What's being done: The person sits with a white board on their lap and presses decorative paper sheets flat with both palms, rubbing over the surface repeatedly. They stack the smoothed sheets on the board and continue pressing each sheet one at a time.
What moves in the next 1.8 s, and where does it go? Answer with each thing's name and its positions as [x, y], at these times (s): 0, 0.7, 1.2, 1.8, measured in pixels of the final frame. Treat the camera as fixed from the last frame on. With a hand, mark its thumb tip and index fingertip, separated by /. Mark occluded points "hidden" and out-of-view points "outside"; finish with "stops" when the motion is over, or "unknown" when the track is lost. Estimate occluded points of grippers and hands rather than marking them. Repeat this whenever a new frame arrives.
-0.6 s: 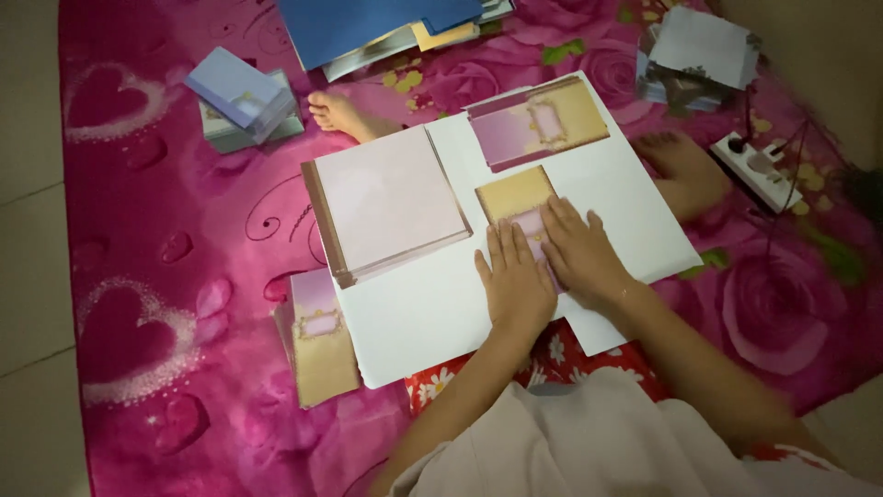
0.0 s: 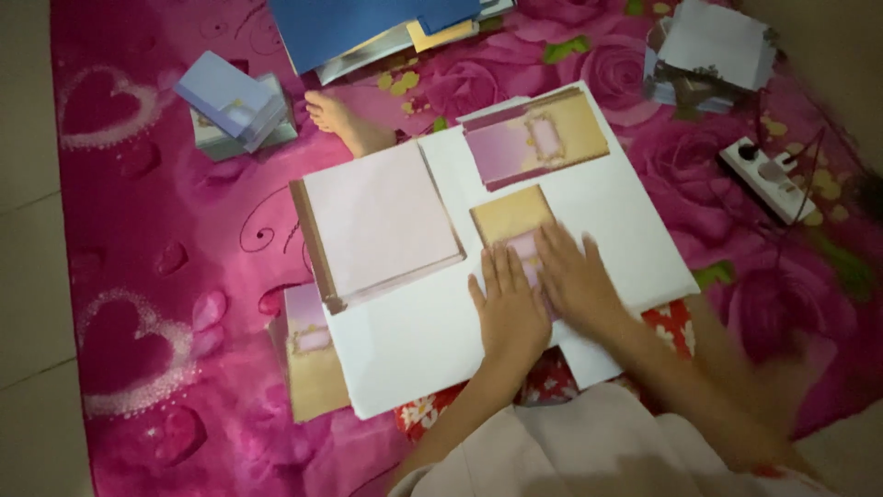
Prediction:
yellow and purple decorative folded sheet: [523, 248] [539, 256] stops
right hand: [540, 270]/[536, 236] [565, 296]/[554, 256] [555, 273]/[547, 237] [553, 272]/[541, 238]

